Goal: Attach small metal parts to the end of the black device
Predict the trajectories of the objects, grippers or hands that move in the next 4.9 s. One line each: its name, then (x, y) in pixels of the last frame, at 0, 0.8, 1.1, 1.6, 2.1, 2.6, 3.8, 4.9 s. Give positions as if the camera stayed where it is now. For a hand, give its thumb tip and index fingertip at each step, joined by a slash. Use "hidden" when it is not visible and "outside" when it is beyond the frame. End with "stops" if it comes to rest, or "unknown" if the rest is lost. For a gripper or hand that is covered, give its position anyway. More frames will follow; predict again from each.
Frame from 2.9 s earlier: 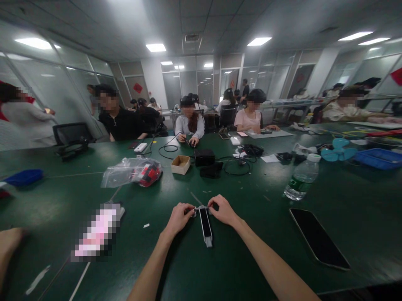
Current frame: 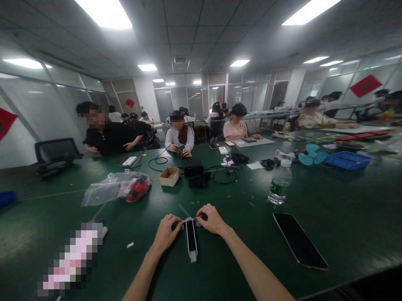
left hand: (182, 222)/(182, 224) (175, 222)/(178, 222) (162, 217)/(166, 215) (170, 219)/(173, 219) (182, 223)/(184, 223) stops
right hand: (199, 218)/(198, 218) (204, 210)/(203, 214) (204, 210)/(204, 214) (204, 211)/(203, 214) (198, 221)/(197, 220) (197, 221)/(196, 220) (237, 181)/(238, 180) (198, 219)/(196, 218)

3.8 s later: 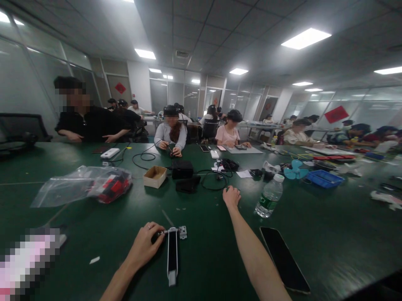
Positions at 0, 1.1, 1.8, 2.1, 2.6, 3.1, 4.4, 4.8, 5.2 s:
right hand: (226, 189)/(228, 188) (183, 230)/(181, 229) (183, 232)/(180, 232) (182, 230)/(178, 233) (182, 230)/(179, 235) (183, 224)/(180, 225) (185, 230)/(182, 230) (184, 230)/(181, 230) (183, 231)/(178, 230)

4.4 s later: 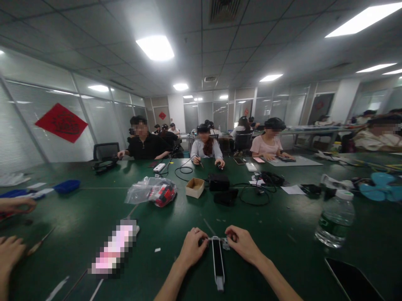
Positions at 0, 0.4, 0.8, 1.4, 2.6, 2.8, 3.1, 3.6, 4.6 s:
right hand: (229, 238)/(226, 237) (227, 237)/(224, 237) (227, 238)/(222, 237) (226, 238)/(222, 238) (226, 236)/(223, 238) (226, 235)/(223, 239) (226, 234)/(225, 239) (228, 231)/(226, 236) (288, 206)/(290, 206)

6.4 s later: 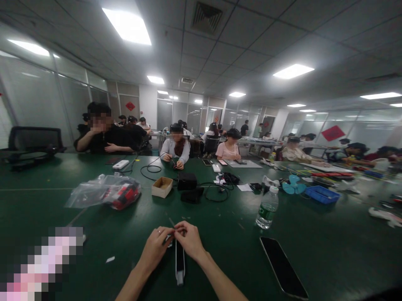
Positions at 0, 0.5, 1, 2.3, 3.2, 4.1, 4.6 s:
right hand: (176, 233)/(174, 229) (186, 224)/(184, 222) (191, 234)/(190, 235) (190, 236)/(189, 238) (190, 237)/(189, 237) (191, 236)/(189, 236) (190, 237)/(188, 234)

